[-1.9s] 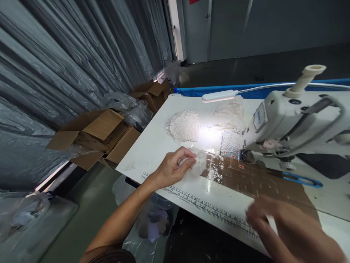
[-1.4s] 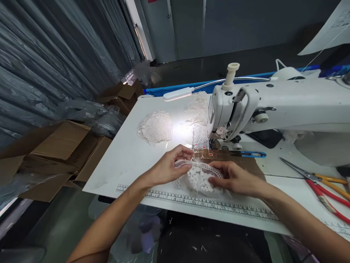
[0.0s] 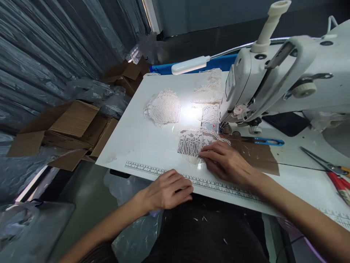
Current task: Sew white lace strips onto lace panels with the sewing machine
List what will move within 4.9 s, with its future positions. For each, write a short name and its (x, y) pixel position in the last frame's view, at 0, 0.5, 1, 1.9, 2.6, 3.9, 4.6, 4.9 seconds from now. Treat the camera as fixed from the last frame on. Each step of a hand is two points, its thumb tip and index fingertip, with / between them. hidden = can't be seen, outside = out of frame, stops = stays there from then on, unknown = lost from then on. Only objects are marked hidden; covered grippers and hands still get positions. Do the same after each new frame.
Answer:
white lace panel: (198, 144) (197, 144) (198, 143) (201, 146) (201, 146) (206, 138) stops
left hand: (193, 201)/(194, 194) (169, 174)/(170, 177) (194, 219)/(188, 224) (214, 132)/(216, 134) (217, 139)/(214, 139) (208, 148)/(209, 149) (217, 151)/(213, 148) (215, 150)/(215, 150)
right hand: (209, 162)/(199, 156) (206, 161)/(197, 154) (206, 162)/(197, 152) (246, 139)/(235, 138) (219, 146)/(219, 137) (222, 142)/(214, 137) (226, 145)/(216, 135) (229, 143)/(220, 134)

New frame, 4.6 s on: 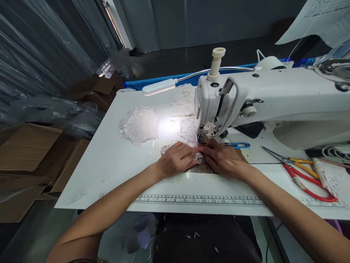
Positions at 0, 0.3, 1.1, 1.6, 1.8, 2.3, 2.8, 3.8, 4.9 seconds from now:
white lace panel: (186, 152) (187, 152) (187, 148) (187, 147) (186, 148) (187, 152) (188, 150) (189, 151) (189, 145)
left hand: (199, 163)/(195, 161) (197, 163)/(197, 162) (194, 159)/(194, 160) (194, 158)/(194, 159) (195, 158)/(194, 159) (195, 158)/(190, 151) (195, 161)/(193, 151) (196, 157)/(197, 147) (196, 152)/(198, 144)
right hand: (206, 156)/(196, 147) (208, 154)/(199, 146) (208, 156)/(198, 144) (212, 156)/(200, 149) (210, 159)/(198, 153) (208, 163)/(196, 159) (208, 162)/(197, 159) (208, 162)/(197, 158) (208, 158)/(196, 155)

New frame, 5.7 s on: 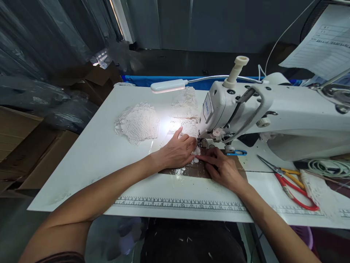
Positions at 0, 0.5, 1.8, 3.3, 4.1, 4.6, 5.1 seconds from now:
white lace panel: (188, 145) (190, 145) (187, 136) (188, 137) (186, 133) (183, 129) (182, 128)
blue thread snips: (236, 153) (236, 153) (236, 153) (236, 153) (226, 154) hidden hidden
left hand: (196, 157)/(197, 147) (196, 156)/(198, 153) (198, 154)/(199, 154) (197, 152)/(198, 153) (199, 151)/(199, 150) (197, 146)/(195, 139) (196, 145)/(195, 137)
right hand: (208, 165)/(196, 158) (208, 165)/(197, 157) (214, 156)/(209, 152) (214, 158)/(203, 154) (221, 158)/(222, 156) (204, 150)/(208, 150) (201, 145)/(205, 149)

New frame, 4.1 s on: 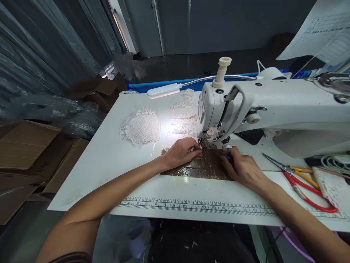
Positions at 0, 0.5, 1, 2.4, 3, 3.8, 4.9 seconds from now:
blue thread snips: (227, 153) hidden hidden (240, 145) stops
left hand: (199, 151)/(199, 150) (197, 147)/(195, 140) (196, 146)/(194, 138) (198, 153)/(199, 152) (197, 152)/(197, 152) (196, 155)/(196, 155) (196, 157)/(198, 146)
right hand: (222, 157)/(224, 156) (204, 150)/(210, 150) (201, 145)/(206, 150) (207, 160)/(199, 154) (211, 156)/(202, 153) (209, 158)/(199, 151) unknown

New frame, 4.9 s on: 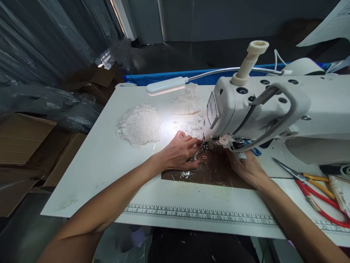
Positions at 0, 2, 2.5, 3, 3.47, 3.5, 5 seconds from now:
white lace panel: hidden (155, 151) (141, 161) stops
white lace panel: hidden (130, 130) (139, 130) (150, 146) (177, 174) (178, 172) (188, 167)
left hand: (201, 161)/(202, 148) (158, 157)/(154, 160) (127, 129)/(126, 128) (149, 146)/(159, 145) (162, 164)/(165, 158) (159, 163)/(162, 159) (189, 154)/(189, 146)

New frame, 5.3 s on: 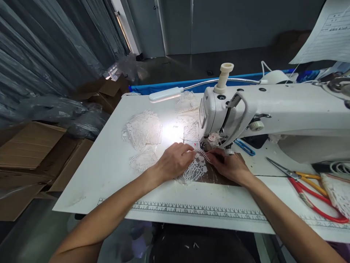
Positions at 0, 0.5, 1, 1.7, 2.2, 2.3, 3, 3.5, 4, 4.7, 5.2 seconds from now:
white lace panel: (191, 166) (190, 164) (191, 163) (191, 161) (189, 161) (189, 161) (189, 161) (190, 161) (189, 157) (189, 157) (189, 154)
left hand: (193, 157)/(195, 154) (200, 167)/(203, 160) (200, 167)/(199, 167) (199, 166)/(199, 167) (198, 165)/(198, 166) (198, 165)/(198, 166) (197, 164)/(199, 157) (198, 164)/(199, 156) (198, 160)/(202, 153) (199, 160)/(202, 153) (199, 157)/(202, 151)
right hand: (209, 156)/(207, 157) (205, 166)/(200, 163) (215, 157)/(208, 155) (211, 162)/(202, 153) (214, 163)/(204, 155) (213, 166)/(201, 159) (209, 170)/(199, 164) (210, 170)/(200, 164) (209, 168)/(200, 161) (210, 166)/(200, 161) (210, 166)/(200, 158)

